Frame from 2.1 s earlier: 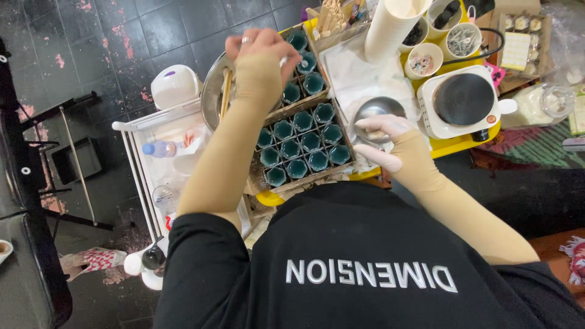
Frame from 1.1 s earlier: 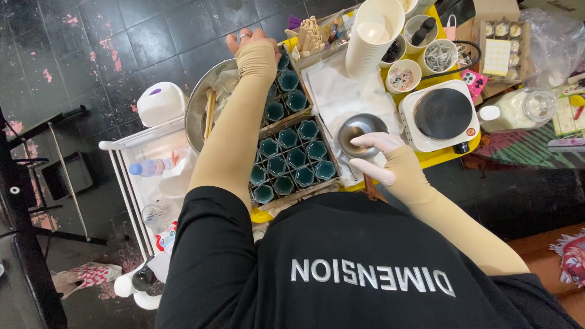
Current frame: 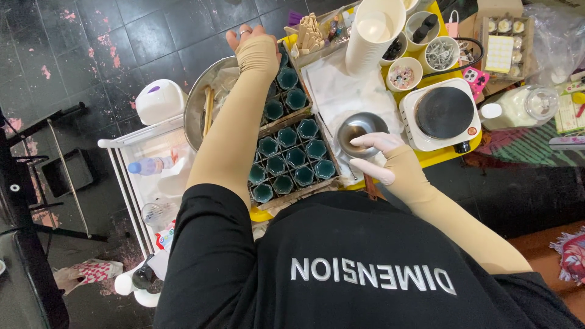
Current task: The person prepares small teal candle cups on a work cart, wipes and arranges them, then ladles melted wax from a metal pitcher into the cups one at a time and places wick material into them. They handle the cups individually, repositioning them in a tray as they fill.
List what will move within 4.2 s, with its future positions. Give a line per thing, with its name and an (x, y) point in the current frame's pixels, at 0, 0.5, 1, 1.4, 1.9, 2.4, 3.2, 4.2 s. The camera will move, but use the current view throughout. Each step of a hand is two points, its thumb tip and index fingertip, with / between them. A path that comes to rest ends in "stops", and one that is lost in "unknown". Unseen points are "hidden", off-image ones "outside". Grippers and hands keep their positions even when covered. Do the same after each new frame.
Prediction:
steel saucepan with wooden handle: (363, 134) (363, 134) (363, 134) (363, 134) (363, 134) (363, 134) (370, 126) (467, 96)
short candle wick with metal tab: hidden hidden hidden hidden hidden (323, 173) (333, 165) (376, 163)
left hand: (275, 57)/(272, 51) (260, 53)/(259, 53) (221, 100)/(220, 98) (230, 108)/(222, 104) (226, 100)/(221, 102) (320, 177)/(317, 176) (335, 170)/(330, 173) (369, 153)/(362, 157)
right hand: (356, 164)/(357, 146) (357, 164)/(355, 146) (343, 169)/(341, 155) (338, 174)/(334, 160) (340, 172)/(337, 160) (339, 166)/(326, 151) (382, 167)/(396, 159) (489, 136)/(508, 138)

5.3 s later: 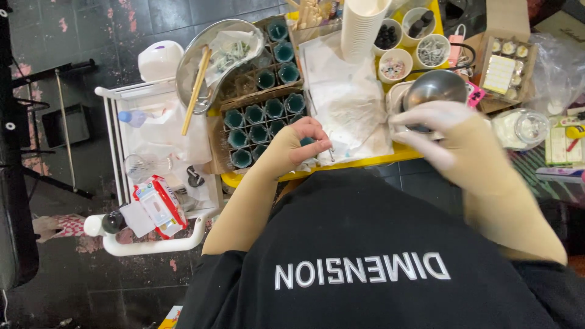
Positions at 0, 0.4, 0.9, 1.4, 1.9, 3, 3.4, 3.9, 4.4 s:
short candle wick with metal tab: (330, 152) (309, 150) (309, 141) (305, 139) (302, 145) (283, 115) (274, 55) (280, 57) (278, 60)
left hand: (327, 144)/(323, 147) (309, 156)/(310, 158) (303, 147)/(298, 132) (298, 147)/(294, 143) (301, 153)/(296, 146) (283, 147)/(274, 127) (252, 142)/(244, 132) (243, 144)/(238, 136) (244, 146)/(239, 139)
right hand: (401, 137)/(398, 120) (316, 154)/(310, 146) (311, 135)/(315, 130) (318, 131)/(315, 135) (309, 148)/(306, 142) (292, 114)/(297, 113) (276, 56)/(282, 55) stops

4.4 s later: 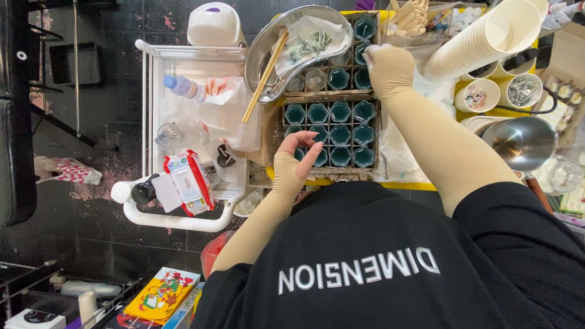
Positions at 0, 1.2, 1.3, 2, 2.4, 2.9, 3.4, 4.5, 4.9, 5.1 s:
left hand: (319, 146)/(315, 136) (302, 53)/(301, 48) (302, 46)/(302, 41) (311, 32)/(297, 25) (308, 33)/(296, 29) (308, 35)/(301, 36) (308, 36)/(301, 37) (306, 36)/(298, 39) (305, 42)/(296, 38) (302, 56)/(298, 47)
right hand: (364, 54)/(368, 54) (392, 114)/(390, 109) (395, 118)/(391, 113) (403, 129)/(398, 127) (400, 129)/(396, 126) (399, 131)/(394, 129) stops

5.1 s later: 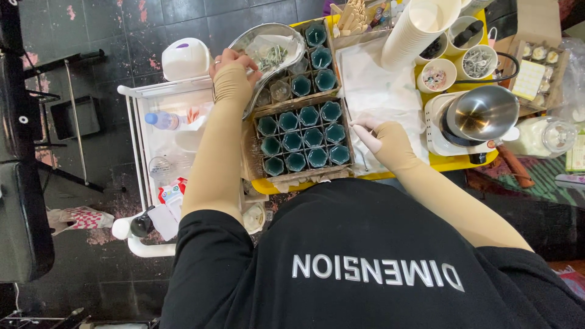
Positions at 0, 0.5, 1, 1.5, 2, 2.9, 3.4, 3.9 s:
short candle wick with metal tab: hidden hidden hidden (325, 145) (331, 153) (340, 148) (344, 141) hidden
left hand: (260, 77)/(253, 70) (264, 78)/(258, 73) (261, 73)/(256, 71) (322, 146)/(318, 142) (330, 162)/(325, 154) (335, 156)/(329, 155) (336, 145)/(331, 144) (312, 75)/(309, 74)
right hand: (356, 129)/(354, 128) (355, 131)/(353, 128) (356, 131)/(354, 129) (341, 134)/(337, 132) (339, 150)/(338, 156) (350, 151)/(347, 145) (355, 149)/(352, 143) (373, 141)/(366, 131)

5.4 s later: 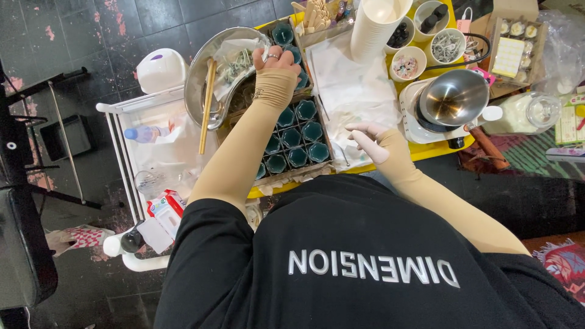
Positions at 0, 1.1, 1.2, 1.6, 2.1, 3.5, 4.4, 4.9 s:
short candle wick with metal tab: hidden hidden hidden hidden hidden (236, 115) (274, 149) (266, 145)
left hand: (294, 80)/(293, 77) (227, 113)/(215, 103) (232, 112)/(212, 97) (246, 113)/(207, 84) (246, 116)/(206, 85) (242, 125)/(228, 109) (269, 153)/(265, 149) (269, 147)/(261, 143)
right hand: (355, 136)/(347, 129) (248, 81)/(248, 75) (242, 77)/(242, 71) (242, 81)/(236, 83) (241, 79)/(238, 76) (244, 116)/(245, 113) (279, 152)/(286, 150) (275, 148)/(283, 143)

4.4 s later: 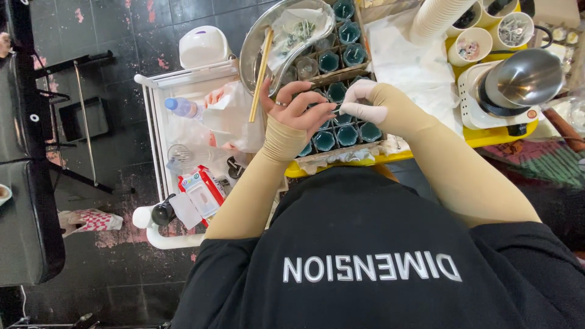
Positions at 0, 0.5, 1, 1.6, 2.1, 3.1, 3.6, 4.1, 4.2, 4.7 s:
short candle wick with metal tab: (337, 111) (333, 103) (333, 60) (327, 65) hidden hidden hidden hidden hidden hidden
left hand: (331, 115)/(331, 108) (332, 108)/(326, 102) (316, 126)/(307, 115) (300, 133)/(292, 124) (303, 132)/(295, 123) (303, 133)/(295, 124) (303, 133)/(295, 123) (298, 127)/(290, 119) (292, 119)/(284, 109) (289, 94)/(264, 69)
right hand: (343, 113)/(348, 114) (345, 105)/(352, 102) (339, 64)/(344, 61) (331, 65)/(337, 62) (330, 67)/(338, 63) (331, 67)/(337, 63) (332, 70)/(342, 63) (301, 33)/(305, 27) (292, 39)/(294, 33) (293, 67)/(287, 63)

